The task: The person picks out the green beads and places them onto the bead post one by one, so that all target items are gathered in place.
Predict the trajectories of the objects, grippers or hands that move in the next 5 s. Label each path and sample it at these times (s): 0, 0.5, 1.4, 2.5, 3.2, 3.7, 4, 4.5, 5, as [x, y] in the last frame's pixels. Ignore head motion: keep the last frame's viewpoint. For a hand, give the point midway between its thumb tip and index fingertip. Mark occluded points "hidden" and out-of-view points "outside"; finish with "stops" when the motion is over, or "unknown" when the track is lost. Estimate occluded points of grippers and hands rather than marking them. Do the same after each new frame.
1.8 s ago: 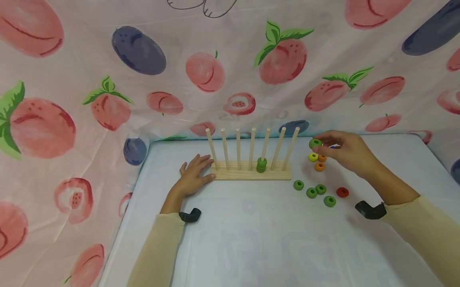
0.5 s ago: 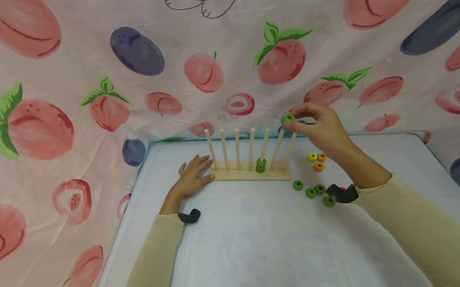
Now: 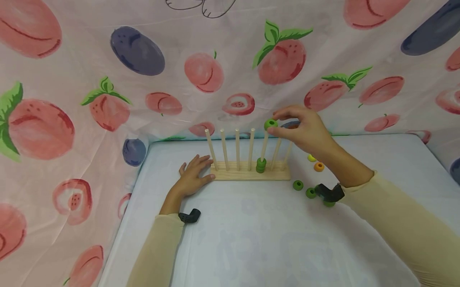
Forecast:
green wooden bead: [271, 125] [267, 129] [266, 133] [265, 141] [262, 158] stops
right hand: [271, 126] [267, 131] [267, 137] [267, 136] [273, 135] [290, 144] [293, 154] [297, 174] [297, 182]

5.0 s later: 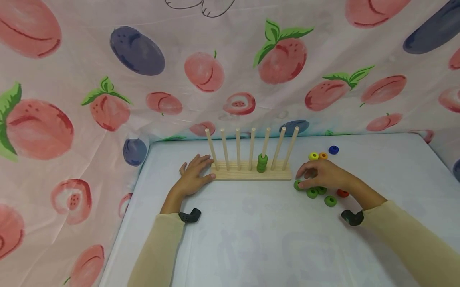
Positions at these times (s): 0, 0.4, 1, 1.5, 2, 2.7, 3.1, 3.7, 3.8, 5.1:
green wooden bead: [298, 185] [298, 185] [299, 185] [298, 186] [298, 185] [299, 183] [300, 179] [303, 169] [303, 167] [307, 136]
right hand: [298, 182] [298, 184] [298, 186] [298, 186] [298, 187] [300, 183] [301, 181] [303, 171] [304, 169] [307, 136]

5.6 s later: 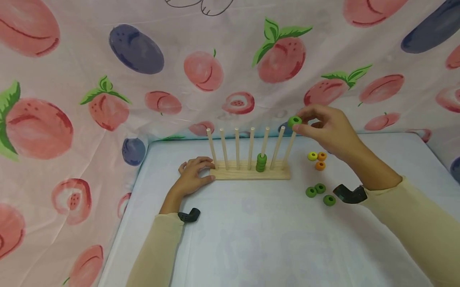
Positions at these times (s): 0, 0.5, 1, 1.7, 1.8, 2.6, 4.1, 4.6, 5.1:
green wooden bead: [295, 122] [279, 122] [271, 124] [267, 127] [268, 128] [268, 130] [263, 154] stops
right hand: [295, 123] [279, 122] [271, 125] [267, 129] [267, 129] [267, 131] [279, 133] [299, 146] [313, 165]

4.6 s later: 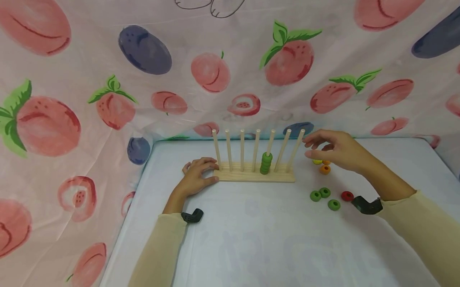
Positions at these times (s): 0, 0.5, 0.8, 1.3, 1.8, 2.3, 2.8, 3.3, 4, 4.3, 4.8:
green wooden bead: [325, 192] [325, 192] [325, 192] [325, 192] [325, 192] [324, 192] [324, 190] [324, 186] [321, 179] [320, 173] [316, 160]
right hand: [305, 149] [318, 169] [323, 180] [323, 190] [323, 192] [324, 192] [324, 190] [324, 185] [321, 178] [319, 174] [316, 160]

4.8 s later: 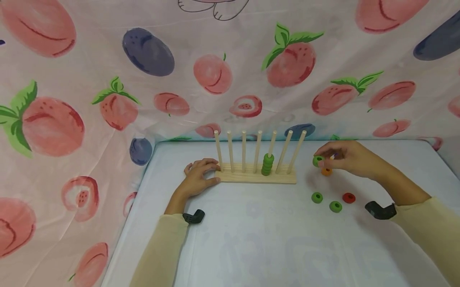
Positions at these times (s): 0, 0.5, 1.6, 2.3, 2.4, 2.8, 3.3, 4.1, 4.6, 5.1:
green wooden bead: [318, 161] [317, 142] [293, 122] [276, 129] [275, 131] [274, 134] [274, 136] [274, 136] [269, 154] [269, 154]
right hand: [317, 162] [315, 142] [291, 120] [275, 130] [274, 132] [273, 136] [273, 137] [273, 136] [273, 136] [282, 138]

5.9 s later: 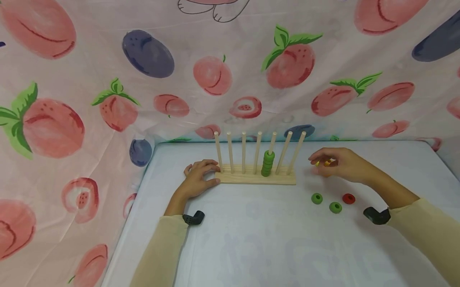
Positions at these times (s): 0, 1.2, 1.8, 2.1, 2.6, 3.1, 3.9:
green wooden bead: [336, 207] [336, 207] [334, 205] [334, 204] [334, 201] [334, 190] [332, 172]
right hand: [312, 166] [336, 202] [336, 203] [336, 201] [336, 198] [335, 190] [333, 171]

